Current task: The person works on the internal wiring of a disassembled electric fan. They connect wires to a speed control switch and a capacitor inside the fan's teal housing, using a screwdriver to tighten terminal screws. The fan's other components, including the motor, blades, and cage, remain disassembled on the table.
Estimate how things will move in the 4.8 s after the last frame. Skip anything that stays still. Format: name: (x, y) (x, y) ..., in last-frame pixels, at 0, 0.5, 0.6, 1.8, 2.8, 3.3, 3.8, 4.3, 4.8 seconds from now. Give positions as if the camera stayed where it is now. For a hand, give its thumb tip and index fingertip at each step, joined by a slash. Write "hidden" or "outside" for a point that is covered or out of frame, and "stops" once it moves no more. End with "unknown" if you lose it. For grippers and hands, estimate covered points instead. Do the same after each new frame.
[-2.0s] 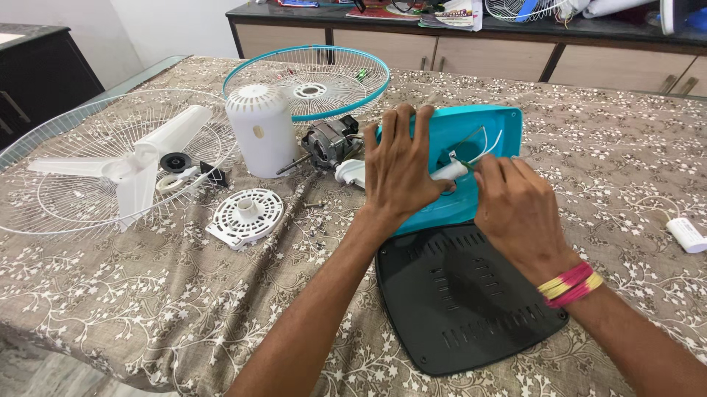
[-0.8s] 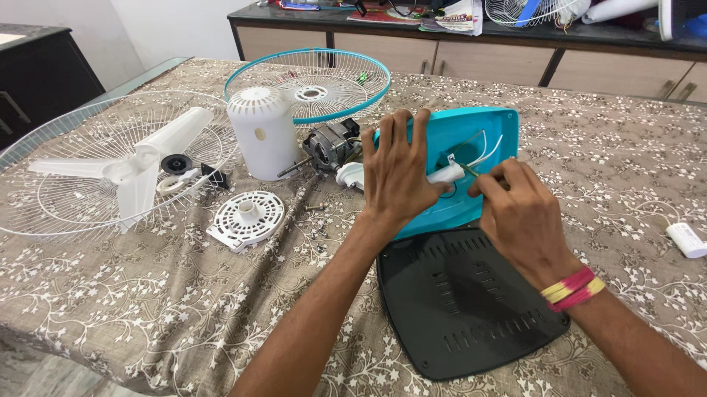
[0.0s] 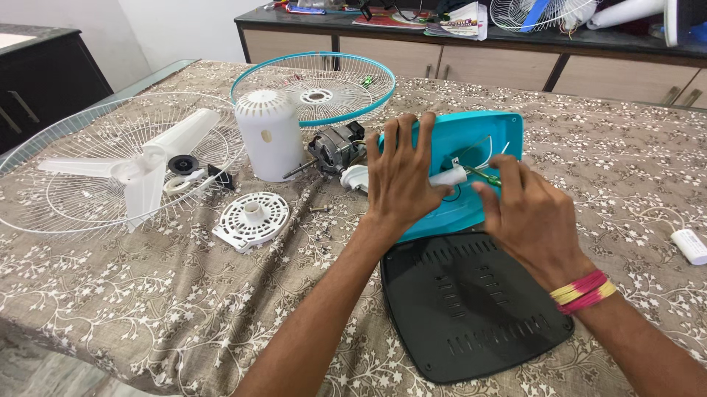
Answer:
green screwdriver: (484, 176) (481, 172) (479, 170) (474, 139) (482, 135) (460, 144) (477, 139) (477, 140) (456, 139)
white cylindrical capacitor: (449, 178) (462, 173) (459, 171) (453, 179) (453, 181) (447, 184) (455, 175) (452, 182) (447, 184)
left hand: (452, 196)/(430, 119) (450, 194)/(455, 147) (448, 190)/(453, 155) (457, 191)/(441, 187) (454, 195)/(441, 183) (452, 196)/(441, 179) (456, 189)/(437, 187) (457, 193)/(442, 182) (456, 195)/(440, 182)
right hand: (481, 185)/(497, 168) (497, 185)/(492, 182) (495, 185)/(492, 181) (460, 163)/(470, 159) (458, 167)/(472, 165) (454, 163)/(466, 157) (468, 159)/(475, 149) (461, 166)/(470, 161) (451, 167)/(461, 158)

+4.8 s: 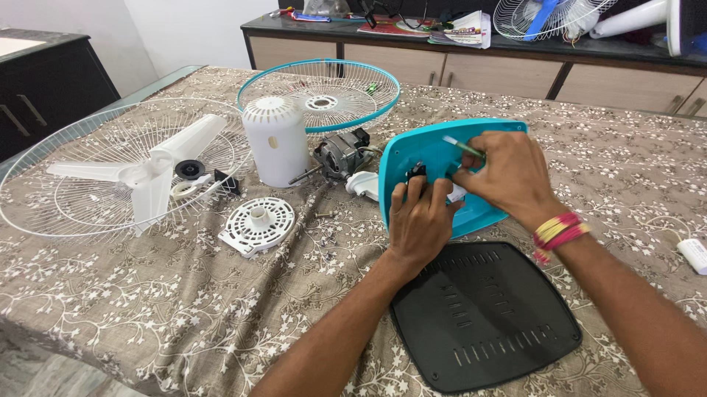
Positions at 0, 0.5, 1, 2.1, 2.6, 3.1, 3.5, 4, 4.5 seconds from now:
green screwdriver: (465, 148) (481, 152) (474, 149) (488, 144) (481, 142) (476, 146) (503, 148) (535, 162) (513, 188)
white cylindrical capacitor: (456, 192) (464, 186) (458, 189) (461, 187) (459, 186) (458, 186) (476, 188) (475, 190) (477, 194)
right hand: (460, 175)/(470, 166) (481, 171)/(481, 167) (466, 173)/(478, 166) (462, 178)/(479, 177) (467, 171)/(476, 168) (469, 170)/(478, 167) (485, 175)/(498, 172) (511, 172)/(504, 165) (486, 203)/(483, 183)

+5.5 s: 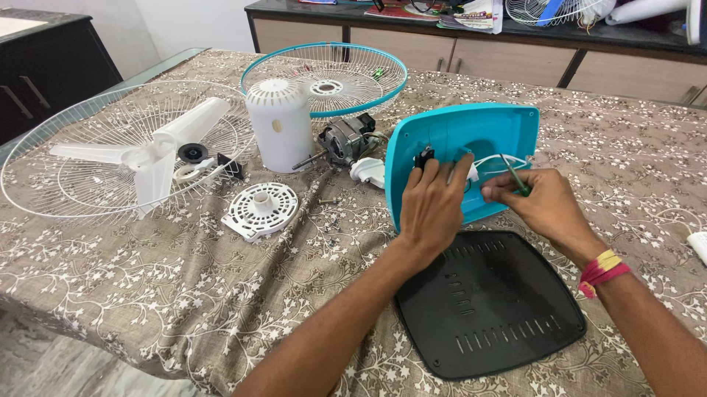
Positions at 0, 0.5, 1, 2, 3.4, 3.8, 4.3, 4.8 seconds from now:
green screwdriver: (516, 176) (512, 183) (502, 183) (511, 171) (503, 153) (494, 151) (495, 147) (502, 146)
white cylindrical capacitor: (470, 172) (462, 168) (461, 169) (473, 156) (469, 138) stops
left hand: (458, 185)/(468, 157) (453, 182)/(454, 161) (446, 180)/(447, 158) (456, 158)/(468, 139) (453, 141)/(460, 129) (454, 141)/(462, 131) (454, 145)/(463, 133) (457, 144)/(467, 128)
right hand: (488, 195)/(488, 191) (477, 197)/(478, 188) (471, 189)/(473, 182) (481, 167)/(481, 161) (464, 155)/(467, 148) stops

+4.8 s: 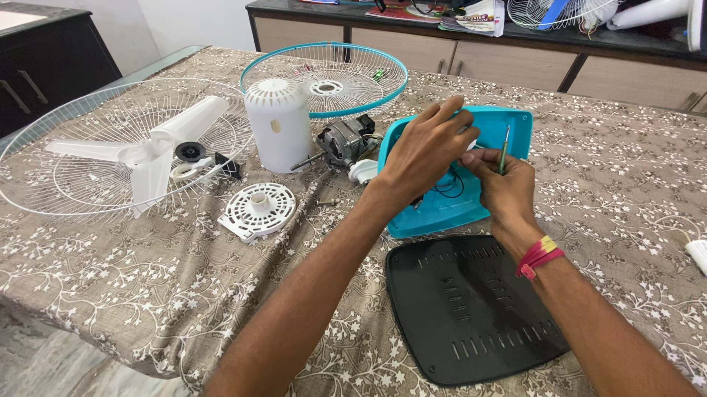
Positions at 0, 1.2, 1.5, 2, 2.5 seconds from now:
green screwdriver: (504, 152) (477, 169) (466, 165) (466, 164) (463, 160)
left hand: (458, 149)/(469, 134) (454, 144)/(466, 134) (439, 144)/(457, 133) (443, 144)/(455, 130) (442, 141)/(451, 134)

